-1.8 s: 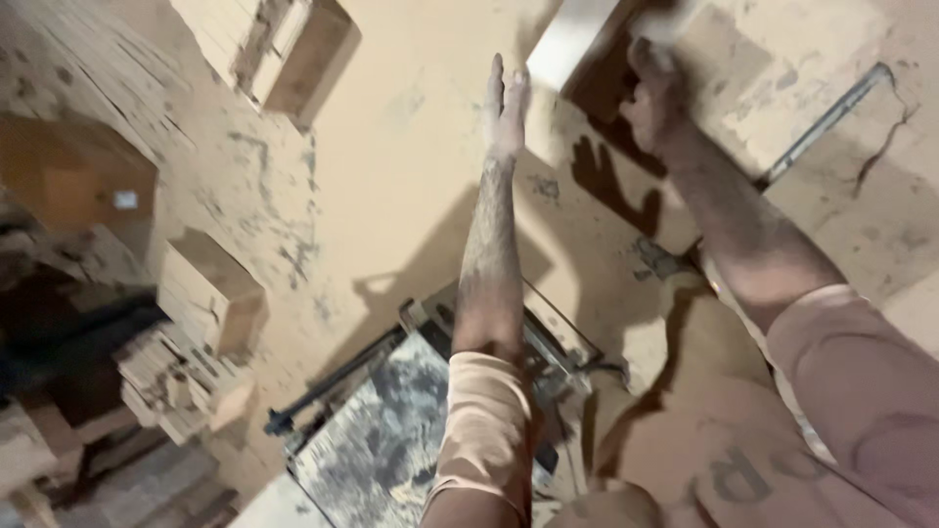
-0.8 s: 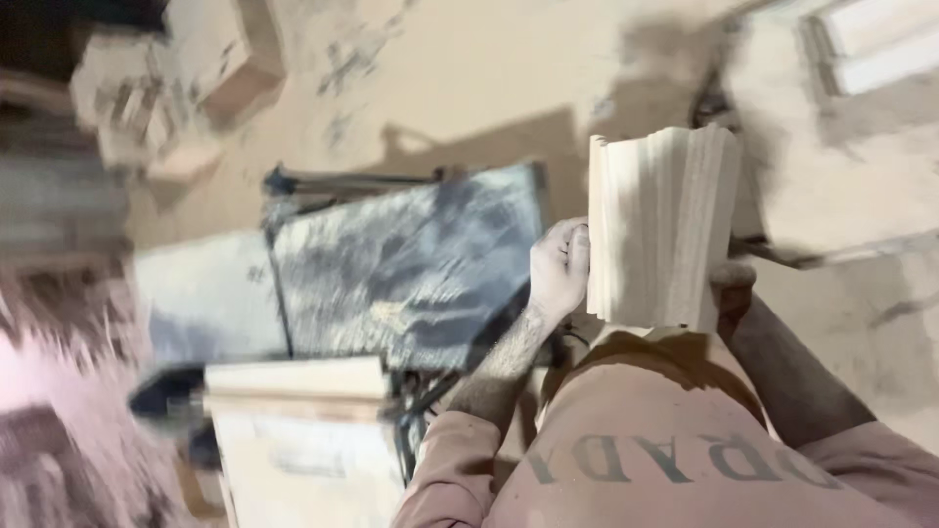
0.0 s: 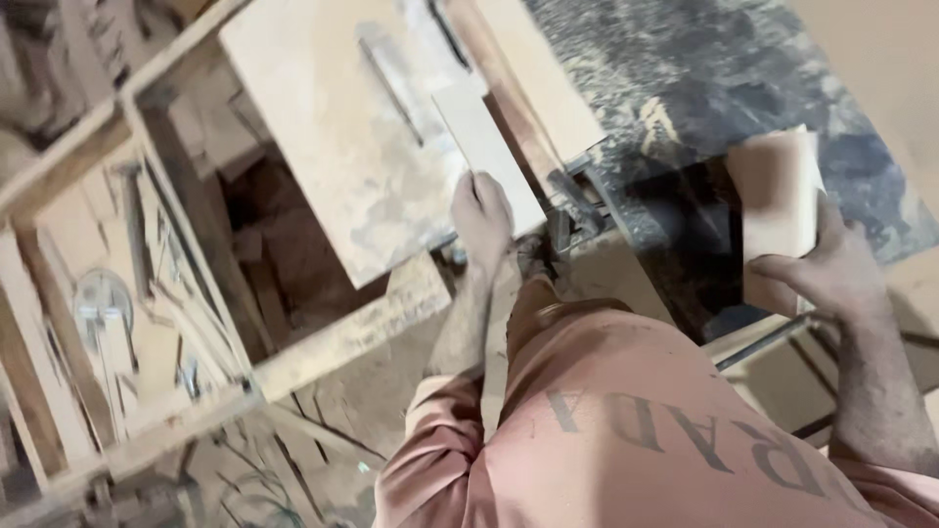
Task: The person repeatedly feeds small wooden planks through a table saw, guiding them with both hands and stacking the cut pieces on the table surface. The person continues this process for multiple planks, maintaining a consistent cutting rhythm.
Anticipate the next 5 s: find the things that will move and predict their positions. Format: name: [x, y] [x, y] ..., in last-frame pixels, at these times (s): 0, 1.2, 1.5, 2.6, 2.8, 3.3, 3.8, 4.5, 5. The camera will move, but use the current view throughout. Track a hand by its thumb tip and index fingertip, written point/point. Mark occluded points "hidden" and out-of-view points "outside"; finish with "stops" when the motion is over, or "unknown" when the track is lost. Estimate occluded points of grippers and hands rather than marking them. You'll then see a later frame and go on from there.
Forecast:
stack of small wooden planks: [775, 217] [771, 236] [755, 222] [763, 195] [764, 194] [787, 211] [777, 197] [736, 166] [740, 165]
small wooden plank: hidden hidden hidden [487, 162] [496, 150] [464, 85] hidden hidden hidden
small wooden plank: hidden hidden hidden hidden hidden hidden hidden [679, 185] [488, 136]
right hand: [762, 267]/[804, 208] [748, 286]/[813, 231] [725, 279]/[806, 218] [723, 240]/[784, 182] [725, 240]/[789, 188] [765, 267]/[779, 222] [748, 249]/[810, 187] [698, 214]/[757, 154] [708, 215]/[762, 159]

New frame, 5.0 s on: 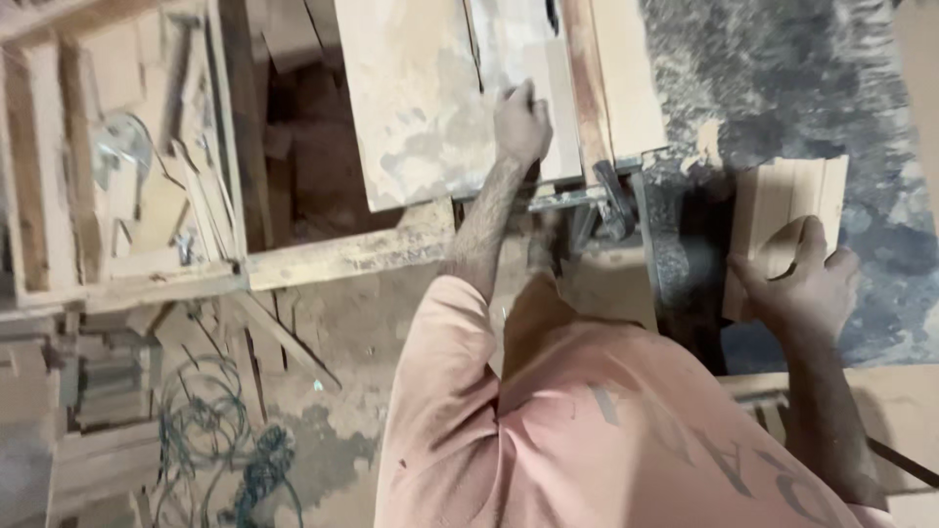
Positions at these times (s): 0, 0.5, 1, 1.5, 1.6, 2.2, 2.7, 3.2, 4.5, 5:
stack of small wooden planks: [788, 227] [797, 262] [788, 241] [783, 199] [788, 192] [785, 218] [795, 252] [770, 206] [779, 200] [785, 225]
small wooden plank: [552, 111] [542, 40] hidden hidden hidden hidden hidden hidden hidden hidden
small wooden plank: hidden hidden hidden [734, 221] [719, 200] [554, 129] hidden hidden hidden hidden
small wooden plank: hidden hidden hidden hidden hidden hidden hidden hidden [549, 110] outside
left hand: [539, 92]/[527, 68] [553, 45]/[536, 9] outside [752, 219]/[733, 192] [732, 206]/[720, 187] [561, 137]/[543, 104] unknown
right hand: [736, 265]/[812, 229] [753, 311]/[825, 275] [733, 289]/[815, 249] [729, 263]/[802, 206] [728, 248]/[797, 193] [739, 272]/[808, 218] [746, 314]/[818, 270] [726, 273]/[797, 217] [745, 261]/[806, 210] [746, 282]/[808, 240]

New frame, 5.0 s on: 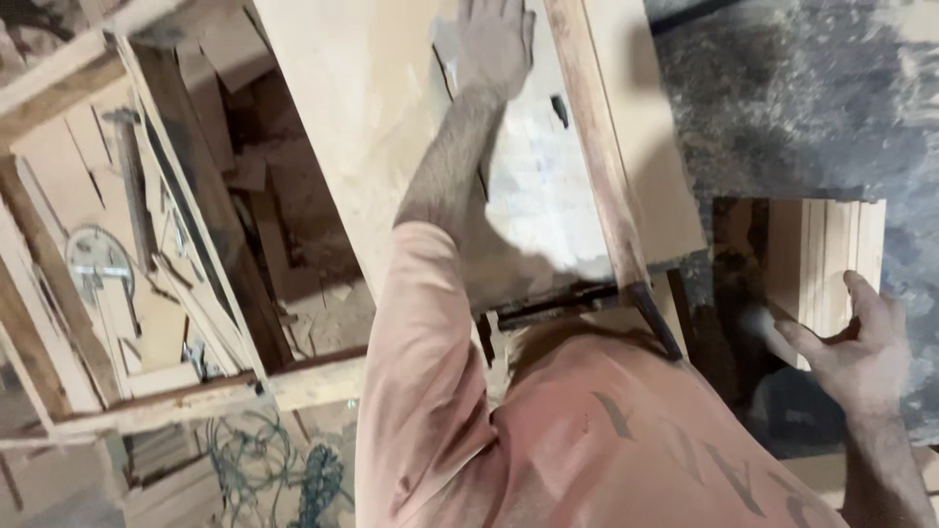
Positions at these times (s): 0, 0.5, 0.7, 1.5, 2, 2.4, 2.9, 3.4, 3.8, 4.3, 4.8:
stack of small wooden planks: [826, 267] [808, 237] [803, 219] [806, 220] [817, 239] [808, 242] [796, 235] [802, 269] [791, 274] [794, 300] [786, 298]
small wooden plank: [525, 37] outside hidden hidden hidden hidden hidden hidden hidden hidden hidden
small wooden plank: hidden hidden hidden [546, 156] [546, 116] [529, 72] outside hidden hidden hidden hidden
small wooden plank: hidden hidden hidden hidden hidden hidden hidden [763, 339] [564, 194] [544, 109] [543, 75]
left hand: [531, 18]/outside [789, 224]/[781, 189] [795, 235]/[759, 190] [540, 174]/[520, 141] [550, 116]/[538, 78] unknown
right hand: [785, 327]/[853, 287] [761, 305]/[850, 244] [759, 288]/[841, 225] [763, 277]/[838, 221] [777, 309]/[855, 251] [765, 303]/[843, 246] [754, 300]/[844, 240] [755, 325]/[812, 275] [758, 320]/[840, 267] [756, 350]/[835, 304] [762, 343]/[849, 305]

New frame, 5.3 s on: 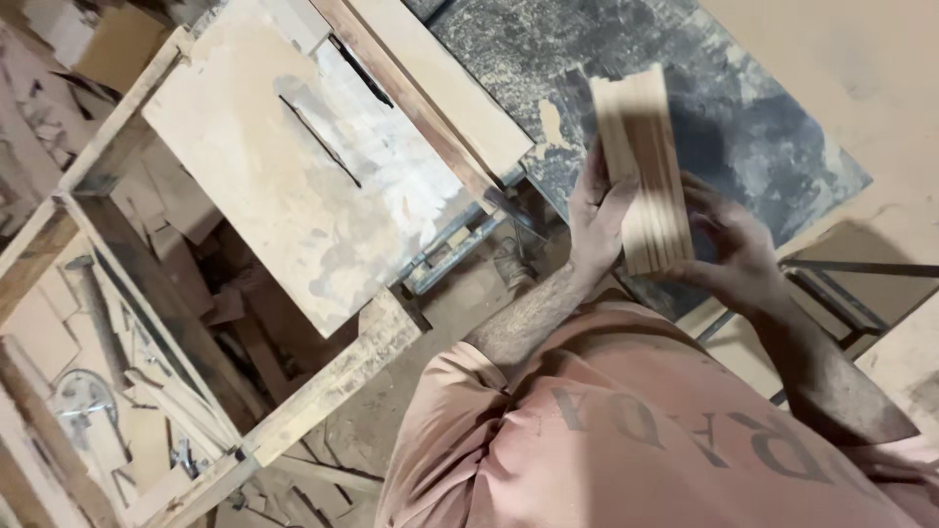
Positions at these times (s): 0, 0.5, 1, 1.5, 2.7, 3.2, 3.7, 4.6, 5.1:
stack of small wooden planks: [643, 169] [640, 171] [649, 167] [661, 178] [634, 169] [638, 185] [656, 166] [641, 182] [641, 185]
small wooden plank: hidden [549, 216] [436, 165] [378, 100] hidden hidden hidden hidden hidden
small wooden plank: hidden hidden hidden hidden [433, 163] [398, 124] hidden hidden hidden
small wooden plank: hidden hidden hidden hidden hidden hidden hidden [439, 172] [385, 120]
left hand: [634, 183]/[620, 129] [550, 206]/[502, 179] [453, 175]/[422, 156] [377, 87]/[367, 85] [459, 182]/[429, 171] [398, 113]/[378, 99] [389, 57]/[346, 31] [457, 180]/[432, 154] unknown
right hand: [661, 276]/[674, 190] [661, 236]/[682, 180] [657, 238]/[674, 189] [671, 247]/[687, 207] [656, 242]/[669, 199] [645, 245]/[661, 206] [673, 219]/[685, 209] [651, 254]/[673, 212] [648, 250]/[657, 212]

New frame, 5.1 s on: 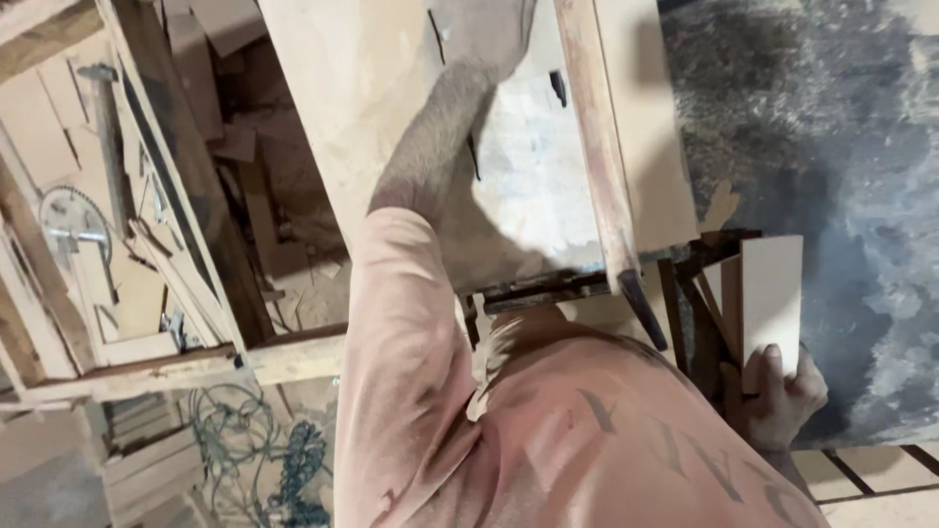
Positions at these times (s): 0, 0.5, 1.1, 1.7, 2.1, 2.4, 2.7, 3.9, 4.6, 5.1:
stack of small wooden planks: [766, 305] [768, 286] [752, 272] [751, 298] [766, 281] [765, 279] [720, 282] [779, 272] [759, 273] [762, 296]
small wooden plank: [547, 110] outside hidden hidden hidden hidden hidden hidden hidden hidden
small wooden plank: hidden hidden [563, 188] [539, 75] [537, 28] outside hidden hidden hidden hidden
small wooden plank: hidden hidden hidden hidden hidden hidden hidden hidden [560, 177] [533, 62]
right hand: [729, 366]/[768, 348] [771, 344]/[785, 307] [733, 338]/[767, 311] [726, 363]/[762, 342] [753, 342]/[778, 322] [757, 349]/[769, 309] [721, 358]/[730, 316] [753, 337]/[781, 317] [729, 332]/[760, 316] [741, 357]/[770, 345]

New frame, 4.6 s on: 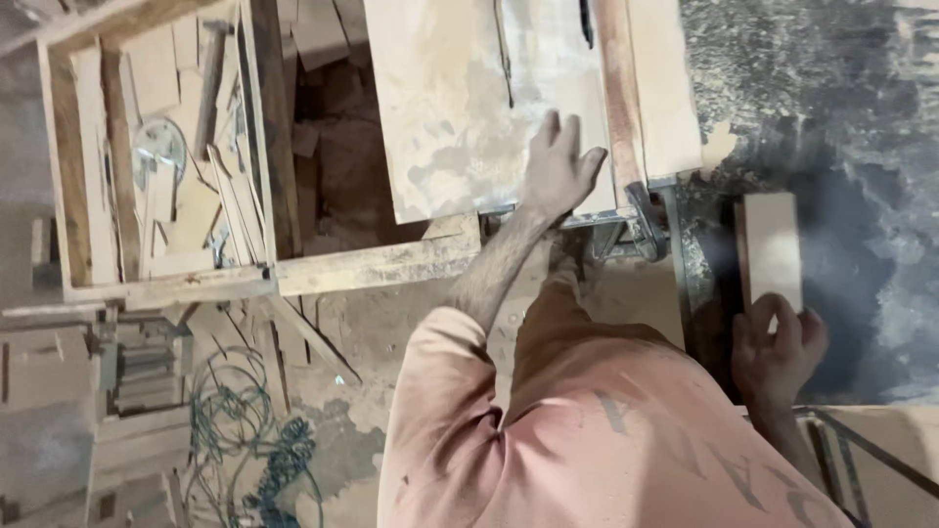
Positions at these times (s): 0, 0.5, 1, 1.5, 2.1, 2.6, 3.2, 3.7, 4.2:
stack of small wooden planks: [770, 257] [774, 278] [797, 257] hidden hidden hidden hidden hidden hidden
small wooden plank: [585, 144] [573, 51] hidden hidden hidden hidden hidden hidden hidden
small wooden plank: hidden hidden hidden [577, 168] [568, 59] hidden hidden hidden hidden
small wooden plank: hidden hidden hidden [717, 232] [751, 280] [780, 219] [587, 167] [566, 34] hidden
left hand: [597, 156]/[569, 118] [584, 41]/[571, 6] outside [602, 175]/[563, 138] [575, 51]/[561, 18] outside [594, 158]/[584, 127] [574, 9]/outside outside
right hand: [740, 317]/[772, 300] [750, 340]/[780, 323] [776, 317]/[798, 299] [719, 306]/[734, 279] [733, 340]/[755, 326] [745, 290]/[777, 275] [664, 228]/[686, 206] [796, 336]/[818, 330] [759, 343]/[781, 339]

